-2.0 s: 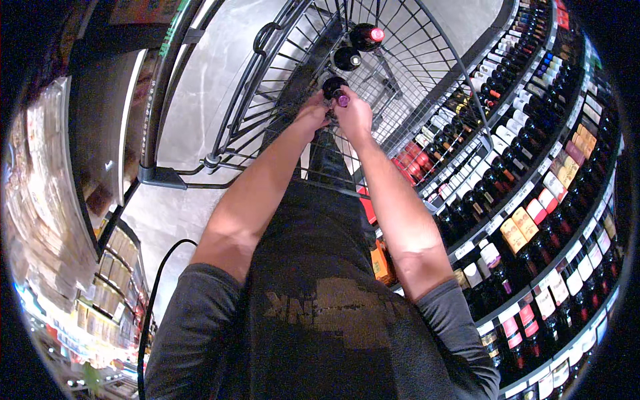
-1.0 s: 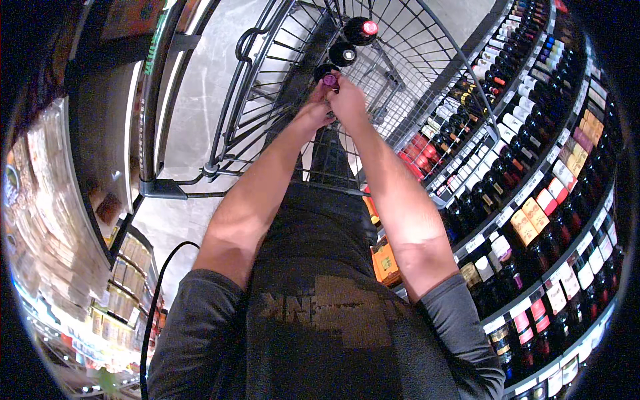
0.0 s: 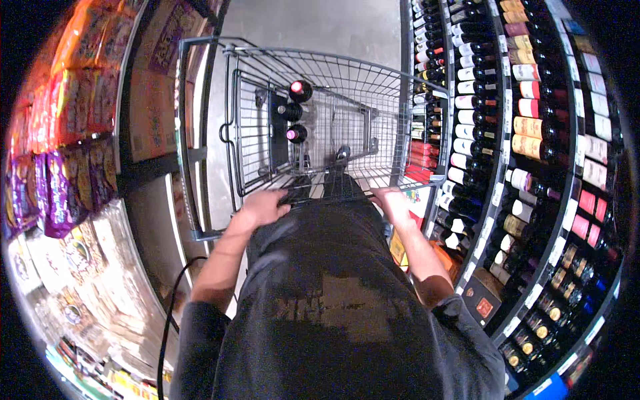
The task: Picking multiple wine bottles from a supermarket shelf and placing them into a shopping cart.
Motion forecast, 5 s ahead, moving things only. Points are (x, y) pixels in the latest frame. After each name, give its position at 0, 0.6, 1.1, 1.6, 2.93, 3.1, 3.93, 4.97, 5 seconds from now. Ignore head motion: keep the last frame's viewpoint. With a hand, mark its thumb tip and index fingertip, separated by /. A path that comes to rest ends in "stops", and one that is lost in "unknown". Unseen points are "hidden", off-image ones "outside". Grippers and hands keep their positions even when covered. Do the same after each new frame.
purple-capped wine bottle: (529, 184) (529, 184) (529, 184) (529, 184) (529, 193) (528, 199) (391, 107) (312, 111) (311, 111)
metal wire shopping cart: (320, 130) (326, 106) (329, 93) (330, 83) (322, 95) stops
left hand: (288, 208)/(285, 192) (281, 181)/(279, 174) (275, 151)/(271, 146) (280, 134)/(282, 120) (530, 182)/(522, 191) (521, 184)/(515, 199) (381, 98)/(391, 111) (311, 126)/(316, 124) (311, 126)/(316, 124)
right hand: (372, 201)/(376, 193) (373, 170)/(376, 171) (367, 147)/(368, 139) (486, 164)/(487, 161) (524, 198)/(530, 200) (523, 203)/(532, 202) (396, 133)/(398, 114) (313, 118)/(312, 108) (313, 117)/(311, 108)

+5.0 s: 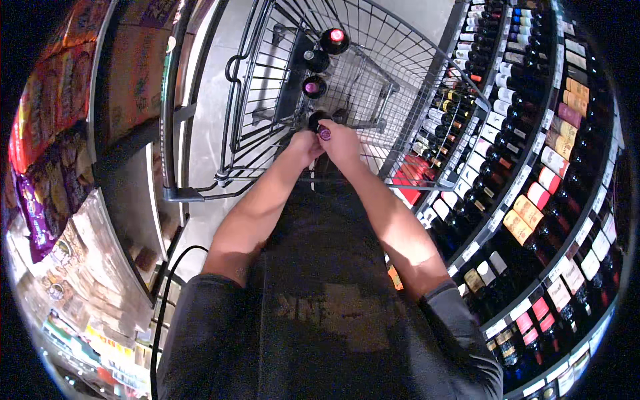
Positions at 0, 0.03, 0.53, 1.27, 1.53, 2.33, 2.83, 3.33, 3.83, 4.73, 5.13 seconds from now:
purple-capped wine bottle: (320, 124) (319, 123) (313, 112) stops
red-capped wine bottle with white label: (334, 41) (334, 41) (334, 41) (334, 41) (334, 41) (334, 41) (334, 41) (329, 41) (318, 38) (324, 39) (325, 41)
left hand: (314, 133)/(320, 132) (313, 132)/(320, 131) (306, 121)/(314, 120) (303, 118)/(308, 119) (295, 112)/(304, 114) (294, 105)/(299, 113) (294, 92)/(303, 100) (338, 44)/(317, 29) (318, 29)/(305, 33) (324, 28)/(319, 35) (299, 49)/(281, 40)
right hand: (319, 136)/(321, 122) (319, 134)/(320, 121) (315, 122)/(315, 111) (308, 121)/(309, 108) (305, 125)/(306, 107) (366, 162)/(365, 158) stops

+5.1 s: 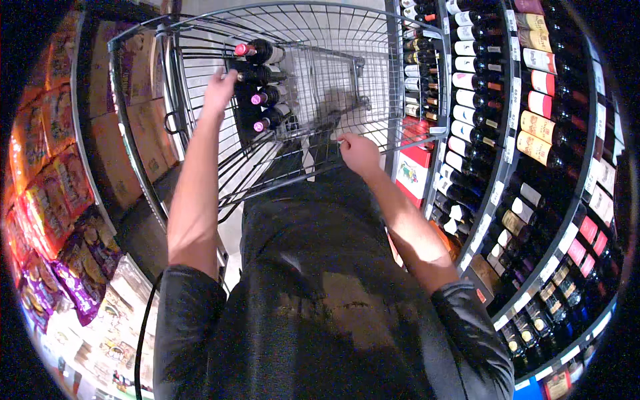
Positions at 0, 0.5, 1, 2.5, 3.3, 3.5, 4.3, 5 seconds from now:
wine bottle with orange label: (545, 152) (545, 152) (545, 152) (540, 156) (538, 153) (536, 149) (542, 151) (540, 165)
left hand: (234, 74)/(221, 72) (268, 140)/(261, 121) (280, 129)/(264, 110) (517, 151)/(508, 150) (542, 148)/(527, 146) (542, 143)/(527, 142) (548, 138)/(535, 147) (544, 148)/(539, 161)
right hand: (342, 143)/(340, 139) (342, 143)/(338, 139) (407, 152)/(402, 145) (551, 161)/(552, 160) (552, 157)/(551, 152) (551, 153)/(551, 148) (555, 153)/(557, 147) (544, 175)/(549, 170)

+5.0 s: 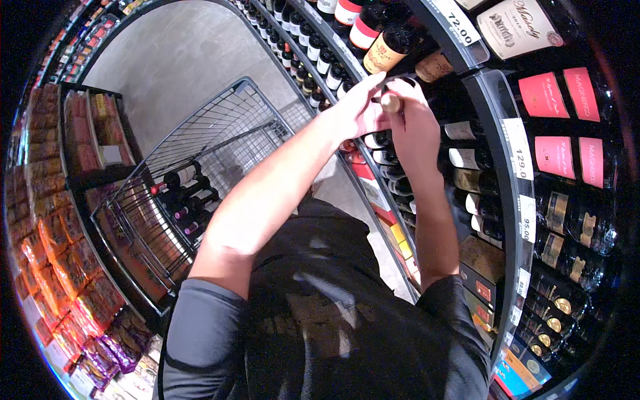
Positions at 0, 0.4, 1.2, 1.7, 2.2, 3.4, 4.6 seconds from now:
wine bottle with orange label: (394, 98) (321, 165) (231, 210) (228, 221) (226, 228) (225, 226) (197, 183)
metal wire shopping cart: (208, 175) (208, 175) (208, 175) (208, 175) (208, 175) (208, 175) (188, 190)
left hand: (382, 75)/(401, 91) (298, 132)/(322, 139) (217, 203)/(228, 206) (220, 241)/(220, 226) (218, 242)/(223, 234) (209, 239)/(212, 231) (195, 259)/(199, 256)
right hand: (390, 107)/(394, 93) (300, 210)/(287, 194) (217, 235)/(209, 220) (221, 241)/(211, 232) (217, 244)/(212, 238) (219, 240)/(212, 234) (246, 212)/(247, 208)

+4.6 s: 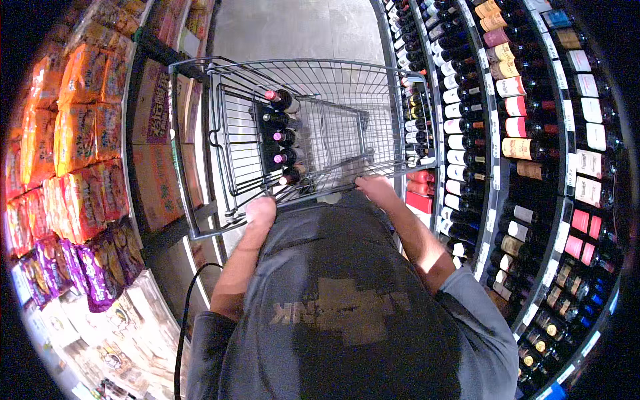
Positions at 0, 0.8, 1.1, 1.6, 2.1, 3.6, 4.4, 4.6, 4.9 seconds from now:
wine bottle with orange label: (528, 150) (528, 150) (528, 150) (528, 150) (528, 150) (533, 173) (529, 169) (527, 155) (479, 111)
metal wire shopping cart: (312, 133) (316, 97) (329, 93) (333, 84) stops
left hand: (269, 205)/(271, 204) (266, 156)/(266, 156) (263, 134)/(263, 133) (279, 143)/(277, 130) (379, 110)/(380, 104) (531, 155)/(528, 167) (530, 166)/(524, 164) (530, 152)/(520, 152) (480, 104)/(472, 107)
right hand: (361, 189)/(363, 186) (363, 147)/(361, 141) (361, 139)/(358, 128) (469, 133)/(469, 130) (548, 158)/(552, 161) (541, 177)/(547, 186) (530, 169)/(537, 170) (516, 159)/(532, 160) (478, 122)/(494, 111)

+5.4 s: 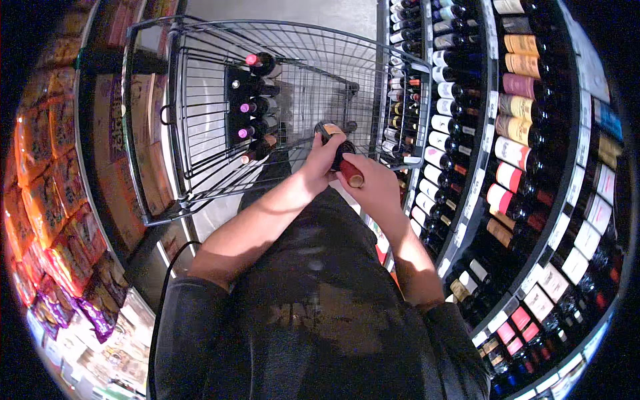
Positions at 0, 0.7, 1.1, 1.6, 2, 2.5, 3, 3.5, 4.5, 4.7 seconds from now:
wine bottle with orange label: (338, 150) (297, 133) (304, 126) (297, 95) (291, 74) (284, 64) (285, 61) (287, 48) stops
metal wire shopping cart: (285, 110) (285, 110) (285, 110) (285, 110) (285, 110) (285, 110) (285, 110) (285, 110) (279, 87) (294, 81)
left hand: (343, 136)/(335, 134) (306, 133)/(310, 135) (312, 131)/(316, 131) (305, 98)/(313, 101) (296, 74)/(302, 77) (291, 64)/(296, 65) (282, 59)/(292, 60) (265, 109)/(270, 110) (270, 155)/(267, 152) (270, 150)/(267, 147)
right hand: (341, 177)/(349, 155) (305, 150)/(309, 136) (312, 144)/(313, 129) (308, 107)/(308, 96) (299, 83)/(300, 74) (291, 71)/(293, 62) (292, 75)/(300, 61) (339, 175)/(341, 162) (339, 148)/(344, 144) (340, 148)/(344, 142)

